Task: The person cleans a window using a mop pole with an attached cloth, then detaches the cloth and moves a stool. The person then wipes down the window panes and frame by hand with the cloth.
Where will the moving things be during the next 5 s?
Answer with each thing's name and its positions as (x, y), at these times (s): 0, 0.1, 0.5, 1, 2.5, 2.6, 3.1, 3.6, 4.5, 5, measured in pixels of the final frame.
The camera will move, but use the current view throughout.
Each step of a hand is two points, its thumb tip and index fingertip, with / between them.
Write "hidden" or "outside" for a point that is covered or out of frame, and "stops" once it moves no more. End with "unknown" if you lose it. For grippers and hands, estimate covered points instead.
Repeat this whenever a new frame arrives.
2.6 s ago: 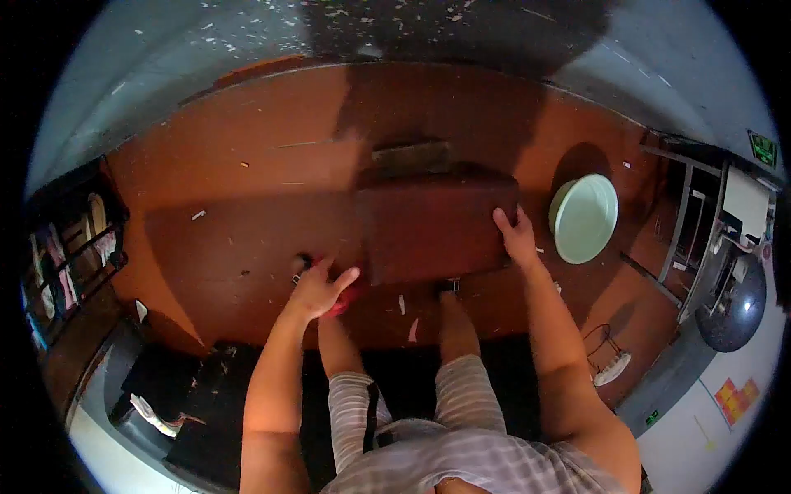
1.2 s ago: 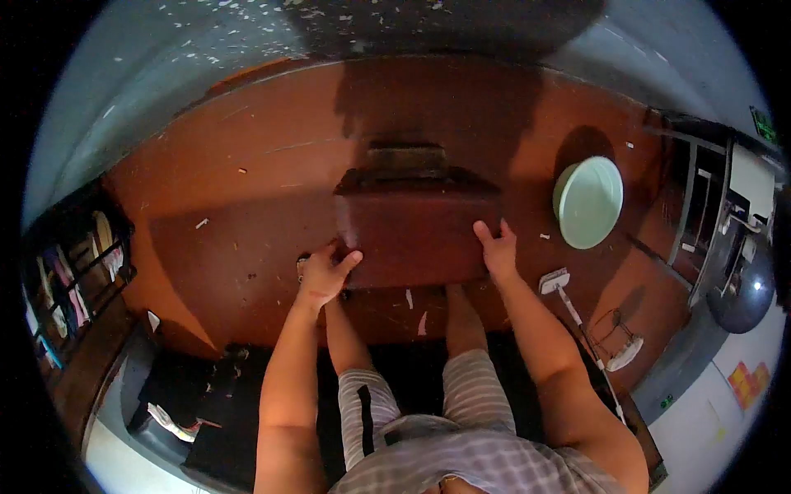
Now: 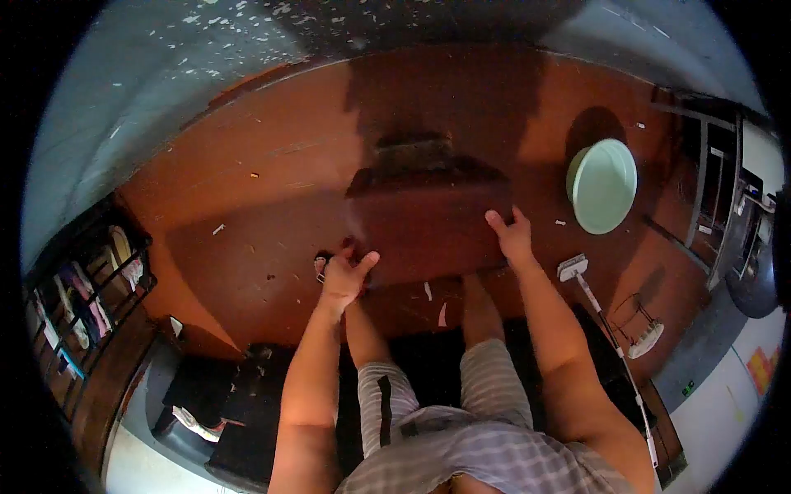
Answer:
dark red wooden stool: (428, 228) (430, 230) (432, 232) (466, 492) hidden hidden hidden hidden hidden hidden
red cloth: (349, 248) (356, 262) (360, 289) hidden hidden hidden hidden hidden hidden hidden
right hand: (486, 211)/(496, 206) (487, 209)/(496, 203) (489, 210)/(501, 197) outside/(444, 458) unknown

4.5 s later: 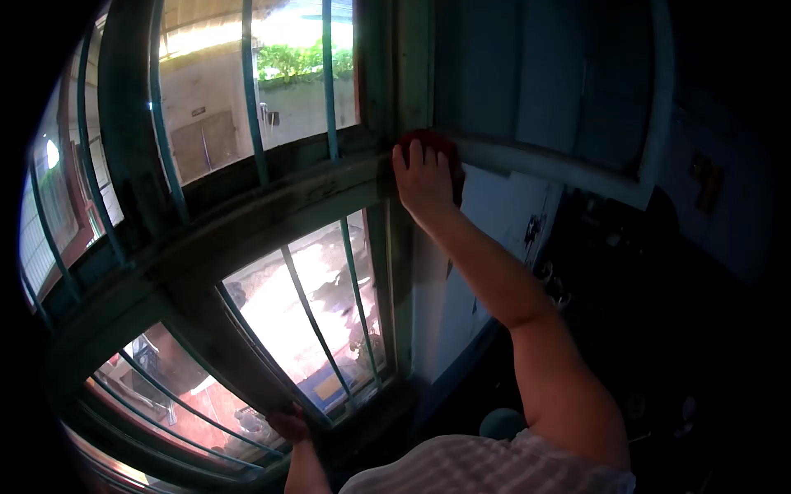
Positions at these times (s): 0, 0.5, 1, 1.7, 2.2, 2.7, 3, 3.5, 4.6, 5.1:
red cloth: (430, 151) (457, 144) (565, 186) (647, 102) (626, 173) (531, 123) (535, 118) (561, 59) (578, 13) outside
right hand: (403, 169)/(401, 144) (451, 159)/(441, 139) (579, 193)/(575, 179) (665, 48)/(668, 44) (634, 187)/(640, 160) (541, 118)/(538, 106) (538, 119)/(534, 108) (565, 43)/(569, 44) (572, 12)/(582, 4) (530, 12)/(523, 3)

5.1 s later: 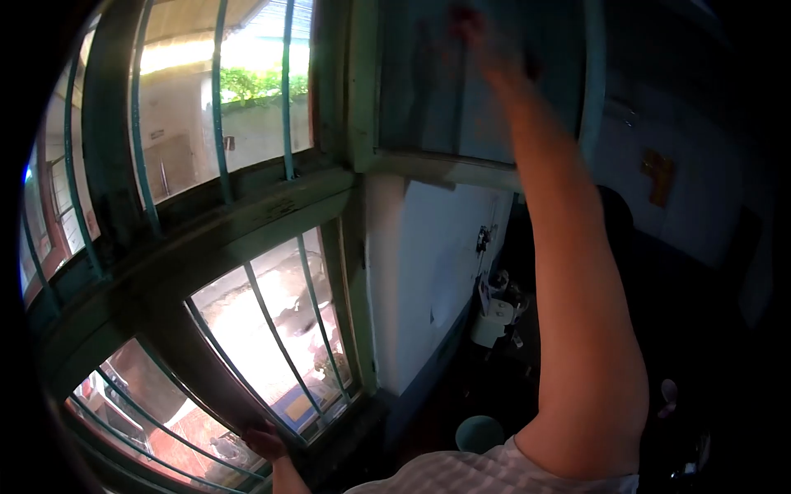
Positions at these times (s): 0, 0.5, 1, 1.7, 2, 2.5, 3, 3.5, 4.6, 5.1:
red cloth: (467, 25) (388, 62) (549, 123) (585, 140) (560, 173) (552, 160) (331, 122) (295, 147) (199, 204) (55, 318)
left hand: (264, 423)/(248, 425) (265, 425)/(249, 427) (263, 421)/(249, 426) (262, 422)/(249, 427) (262, 421)/(250, 426) (265, 422)/(245, 426) (256, 442)/(231, 427) (156, 388)/(117, 369) unknown
right hand: (470, 37)/(464, 29) (397, 80)/(382, 67) (554, 142)/(550, 121) (592, 154)/(591, 141) (573, 189)/(569, 177) (545, 176)/(547, 156) (338, 129)/(332, 121) (302, 146)/(293, 118) (210, 204)/(196, 180) (75, 318)/(72, 313)

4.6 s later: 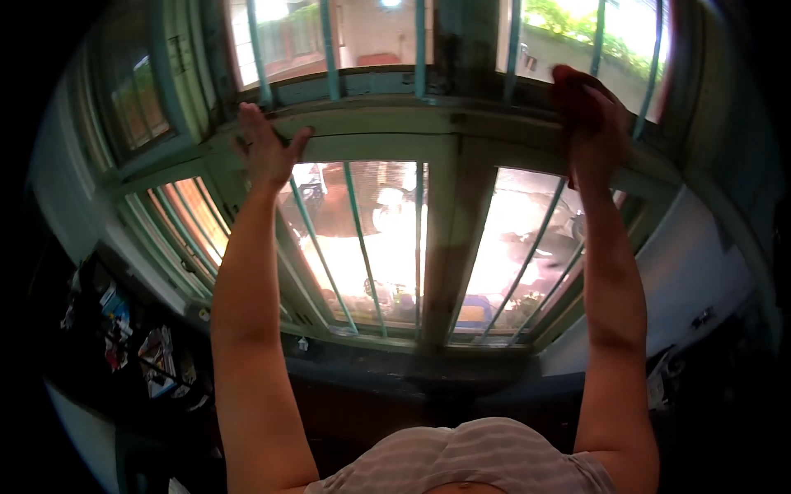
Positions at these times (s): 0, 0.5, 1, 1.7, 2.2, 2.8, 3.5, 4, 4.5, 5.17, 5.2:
red cloth: (577, 105) (333, 99) (586, 123) (677, 132) (665, 166) (671, 120) (676, 160) (603, 116) (648, 143) (573, 129) (578, 128)
left hand: (308, 132)/(250, 106) (303, 131)/(249, 106) (303, 130)/(249, 106) (299, 129)/(249, 107) (296, 127)/(246, 107) (293, 128)/(246, 108) (284, 144)/(231, 122) (287, 129)/(250, 108) (290, 133)/(246, 113) (296, 133)/(246, 111) (297, 133)/(246, 111)
right hand: (585, 112)/(587, 85) (362, 111)/(359, 107) (601, 125)/(596, 127) (689, 131)/(687, 127) (660, 150)/(658, 148) (676, 117)/(678, 118) (646, 103)/(642, 101) (594, 114)/(597, 104) (659, 159)/(654, 152) (564, 119)/(563, 116) (572, 121)/(572, 118)

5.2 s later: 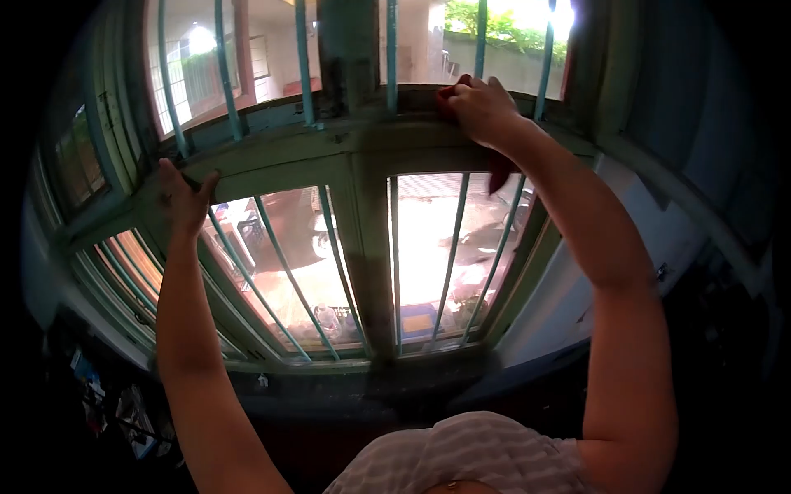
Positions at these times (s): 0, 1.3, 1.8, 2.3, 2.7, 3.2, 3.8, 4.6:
red cloth: (467, 121) (263, 181) (260, 164) (227, 169) (235, 139) (173, 197) (202, 183) (470, 148)
right hand: (459, 116)/(461, 113) (235, 122)/(240, 119) (212, 131)/(211, 126) (201, 149)/(195, 149) (183, 124)/(185, 125) (144, 179)/(146, 174) (193, 168)/(180, 167) (471, 126)/(445, 114)

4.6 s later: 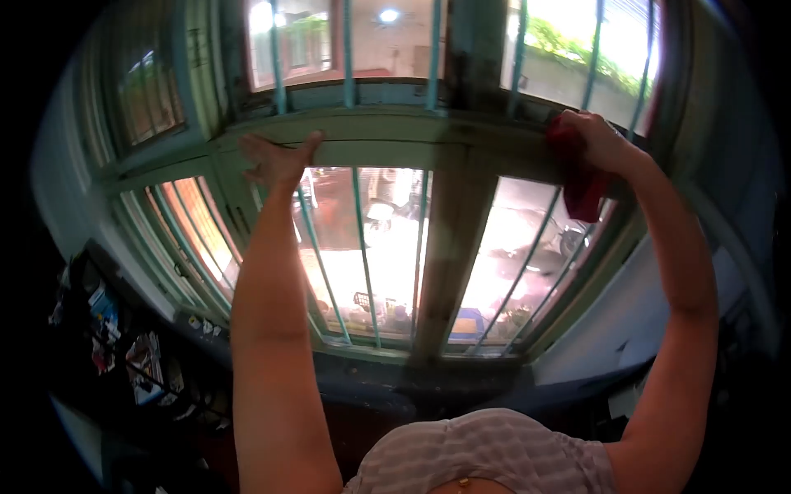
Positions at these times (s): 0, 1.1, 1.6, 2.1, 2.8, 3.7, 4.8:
red cloth: (577, 167) (631, 156) (526, 105) (624, 129) (540, 106) (375, 96) (230, 103)
right hand: (581, 147)/(561, 131) (631, 163)/(639, 151) (523, 122)/(522, 116) (630, 130)/(630, 129) (544, 110)/(549, 111) (386, 95)/(392, 97) (235, 111)/(236, 103)

